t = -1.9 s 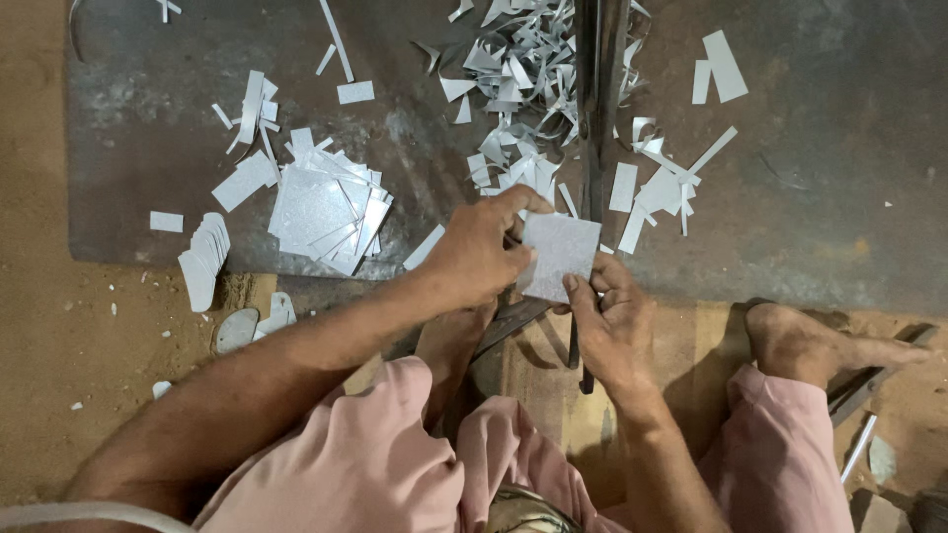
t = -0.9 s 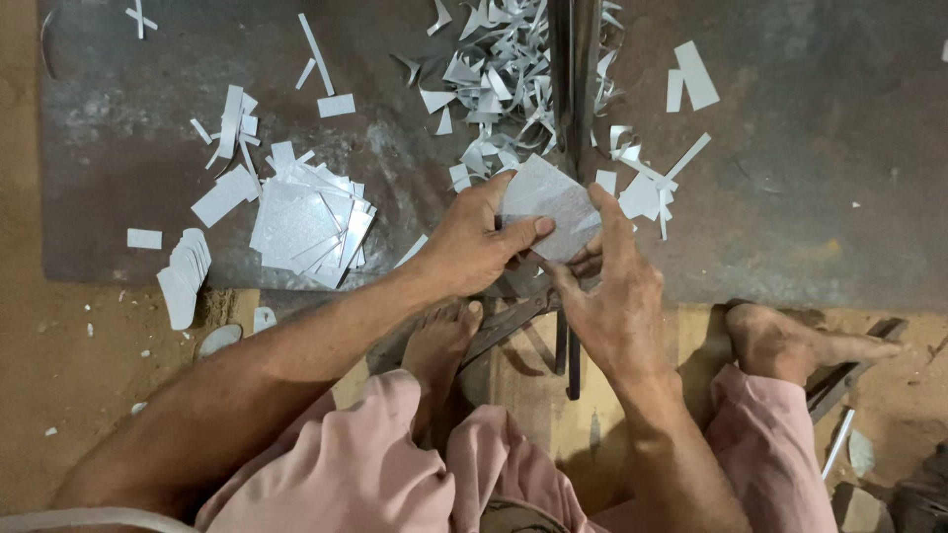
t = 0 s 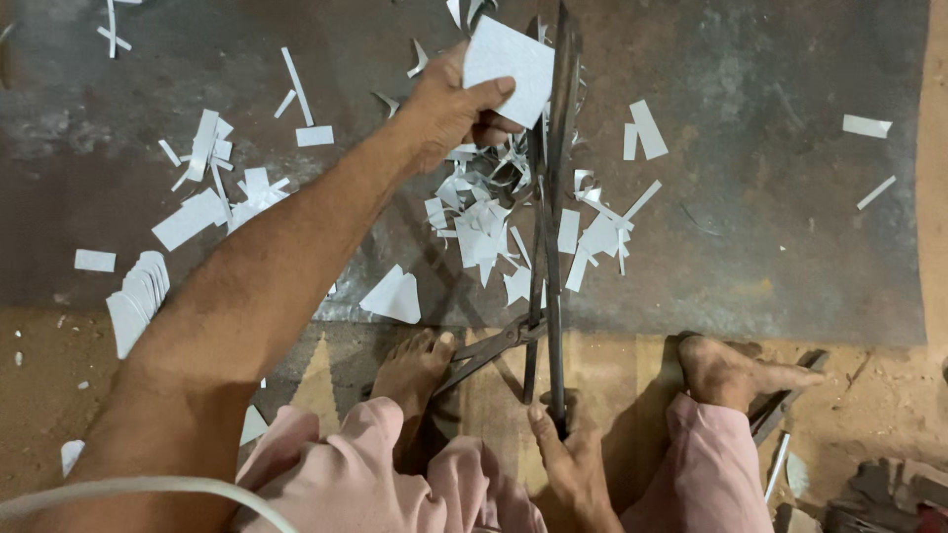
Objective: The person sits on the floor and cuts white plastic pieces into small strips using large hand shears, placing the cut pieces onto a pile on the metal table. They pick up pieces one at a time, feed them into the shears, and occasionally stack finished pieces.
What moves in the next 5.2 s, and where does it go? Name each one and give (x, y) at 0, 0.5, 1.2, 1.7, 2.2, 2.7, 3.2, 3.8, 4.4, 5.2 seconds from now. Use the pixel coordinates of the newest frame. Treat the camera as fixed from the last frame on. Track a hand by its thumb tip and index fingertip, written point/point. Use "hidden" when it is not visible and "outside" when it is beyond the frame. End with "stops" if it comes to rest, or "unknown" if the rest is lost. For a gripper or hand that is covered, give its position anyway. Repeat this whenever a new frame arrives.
white plastic piece: (511, 71) (522, 102) (525, 102) (522, 101) (522, 101) (522, 153) (524, 151) (522, 135) (515, 116) (515, 144)
left hand: (510, 82)/(510, 59) (531, 115)/(526, 85) (532, 117)/(530, 74) (532, 113)/(531, 90) (531, 112)/(527, 90) (529, 163)/(529, 143) (534, 162)/(531, 137) (524, 151)/(527, 130) (527, 123)/(519, 111) (516, 153)/(521, 151)
right hand: (535, 409)/(544, 416) (548, 391)/(547, 419) (533, 372)/(542, 367) (530, 359)/(533, 350) (528, 351)/(540, 345) (537, 412)/(542, 394) (534, 399)/(548, 371) (528, 387)/(537, 356) (525, 383)/(532, 363) (532, 408)/(544, 388)

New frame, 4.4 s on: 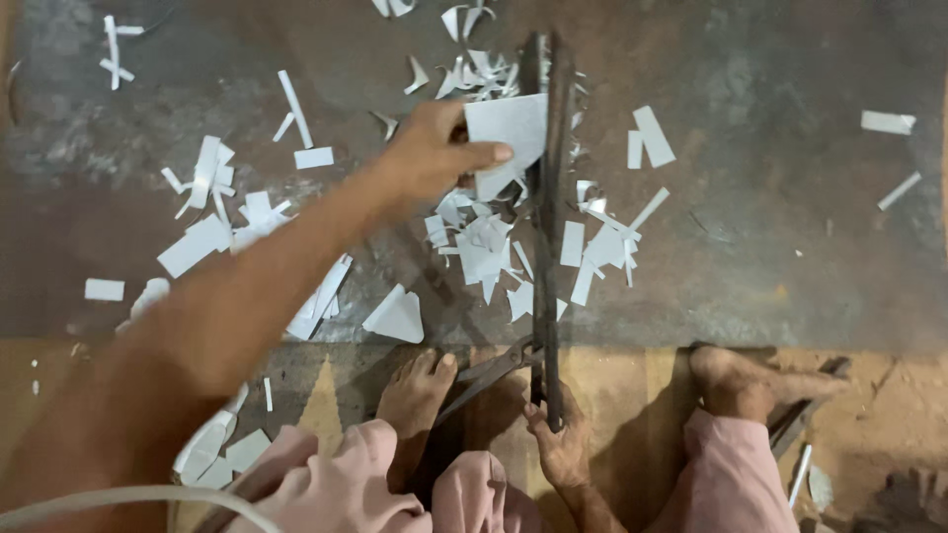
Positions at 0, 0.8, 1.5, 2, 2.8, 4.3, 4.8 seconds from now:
white plastic piece: (505, 141) (507, 193) (510, 145) (518, 133) (521, 200) (400, 316) (366, 354)
left hand: (517, 147)/(510, 134) (509, 177)/(515, 173) (519, 130)/(507, 151) (530, 118)/(505, 136) (530, 182)/(527, 194) (413, 271)/(408, 257) (312, 276)/(292, 241)
right hand: (529, 404)/(537, 383) (536, 433)/(549, 410) (532, 419)/(547, 386) (526, 404)/(538, 387) (544, 439)/(557, 472) (531, 408)/(533, 431) (531, 404)/(528, 422)

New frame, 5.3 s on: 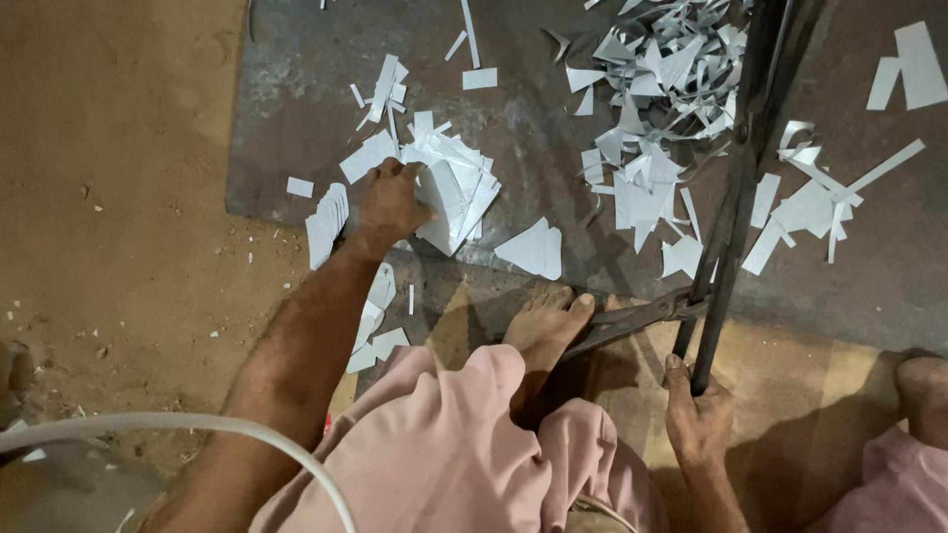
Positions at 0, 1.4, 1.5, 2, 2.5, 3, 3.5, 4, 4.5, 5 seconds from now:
white plastic piece: (437, 200) (638, 264) (674, 249) (655, 305) (642, 340) (653, 300) (650, 299) (662, 261) (668, 259) (690, 84)
left hand: (433, 217)/(422, 161) (610, 248)/(624, 205) (619, 217)/(600, 208) (629, 283)/(644, 279) (625, 317)/(644, 315) (632, 284)/(653, 267) (627, 286)/(626, 259) (652, 269)/(651, 253) (659, 275)/(655, 257) (678, 109)/(679, 83)
right hand: (673, 361)/(666, 384) (658, 287)/(664, 291) (694, 283)/(698, 284) (606, 362)/(701, 289) (590, 374)/(652, 287) (669, 335)/(740, 273) (662, 327)/(664, 299) (648, 322)/(714, 254) (651, 318)/(716, 249) (684, 336)/(716, 332)

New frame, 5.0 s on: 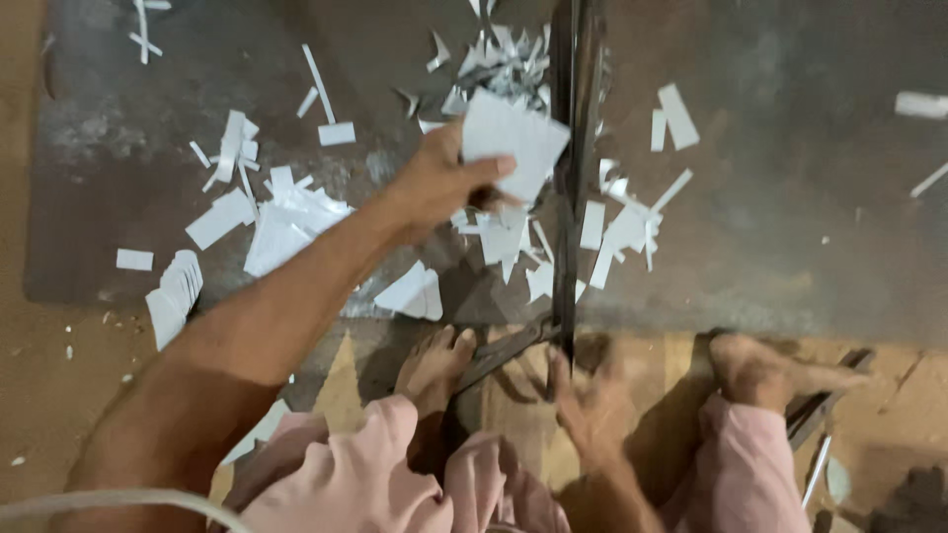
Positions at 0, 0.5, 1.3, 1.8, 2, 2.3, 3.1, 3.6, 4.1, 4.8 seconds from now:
large iron hand shears: (570, 185) (574, 189) (579, 189) (572, 187) (572, 187) (573, 186) (572, 206) (571, 205) (570, 196) (574, 203)
white plastic piece: (512, 145) (543, 68) (549, 91) (547, 90) (548, 91) (545, 89) (544, 145) (543, 138) (537, 120) (535, 143)
left hand: (507, 165)/(507, 143) (547, 84)/(545, 55) (557, 106)/(556, 60) (558, 107)/(559, 66) (556, 106)/(553, 73) (556, 102)/(558, 75) (551, 160)/(553, 134) (549, 157)/(550, 142) (534, 138)/(518, 121) (533, 152)/(540, 157)
right hand: (550, 355)/(574, 347) (561, 405)/(570, 443) (562, 390)/(571, 375) (550, 373)/(556, 358) (547, 364)/(554, 356) (548, 363)/(563, 352) (556, 396)/(572, 370) (551, 392)/(568, 359) (550, 386)/(561, 361) (565, 414)/(565, 410)

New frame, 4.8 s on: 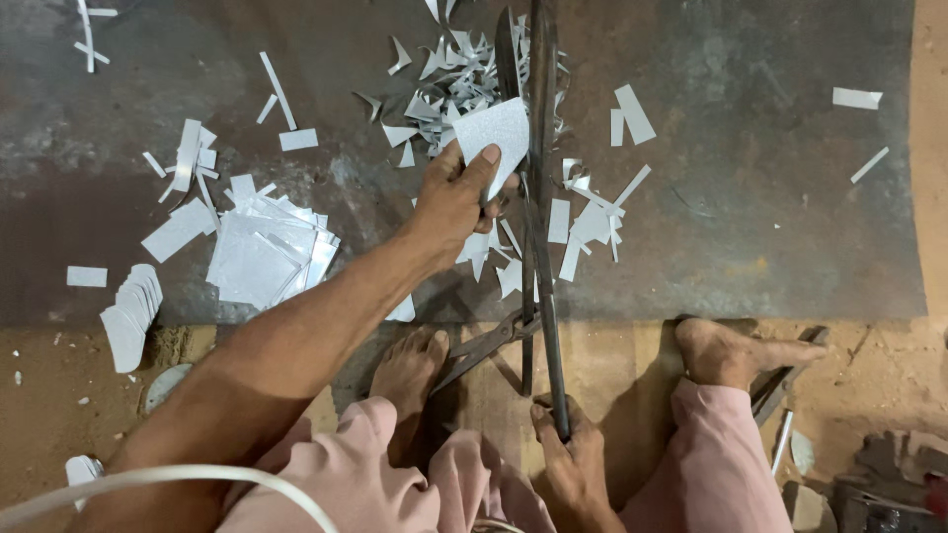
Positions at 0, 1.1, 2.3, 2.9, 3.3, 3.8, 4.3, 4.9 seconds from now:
white plastic piece: (495, 142) (498, 106) (506, 106) (508, 160) (509, 159) (509, 179) (477, 196) (384, 296)
left hand: (493, 151)/(501, 156) (490, 100)/(493, 107) (509, 104)/(502, 113) (512, 151)/(501, 166) (510, 153)/(515, 160) (506, 170)/(511, 169) (466, 186)/(464, 177) (323, 258)/(301, 227)
right hand: (539, 408)/(540, 404) (531, 387)/(534, 392) (522, 381)/(529, 364) (529, 420)/(541, 437) (533, 394)/(536, 420) (537, 430)/(551, 462) (516, 385)/(523, 404) (520, 385)/(528, 410)

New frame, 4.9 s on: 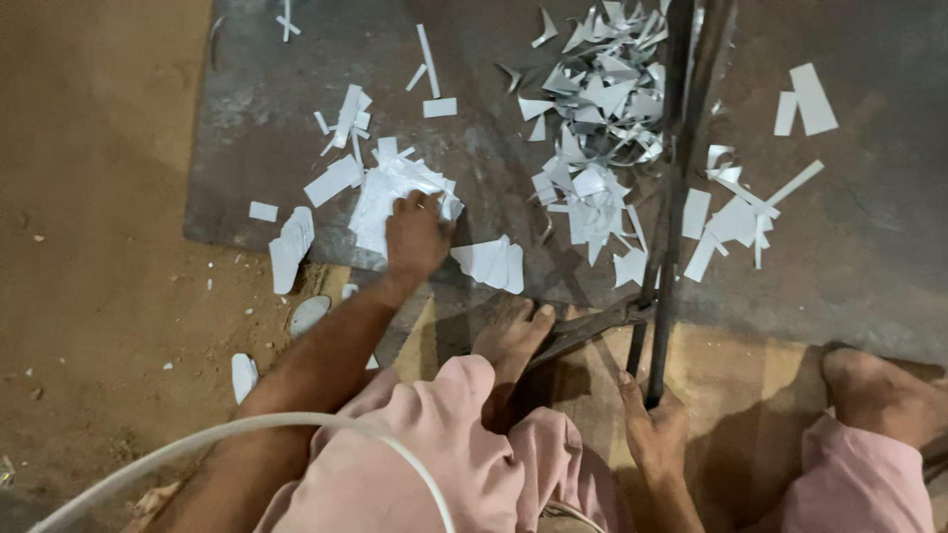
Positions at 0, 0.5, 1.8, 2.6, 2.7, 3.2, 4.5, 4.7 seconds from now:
white plastic sheets: (397, 204) (396, 218) (499, 241) (580, 309) (595, 320) (584, 330) (591, 331) (585, 338)
white plastic square: hidden hidden hidden (388, 221) (388, 221) (391, 223) (589, 328) (583, 336)
left hand: (451, 222)/(437, 191) (405, 242)/(371, 197) (465, 226)/(473, 224) (534, 287)/(527, 288) (467, 231)/(448, 210) (387, 244)/(359, 210) (581, 316)/(614, 315) (580, 321)/(607, 318)
right hand: (625, 377)/(630, 405) (628, 380)/(628, 400) (589, 327)/(596, 301) (579, 324)/(584, 308) (599, 336)/(600, 321) (587, 343)/(587, 319) (550, 366)/(614, 278) (545, 370)/(607, 283)

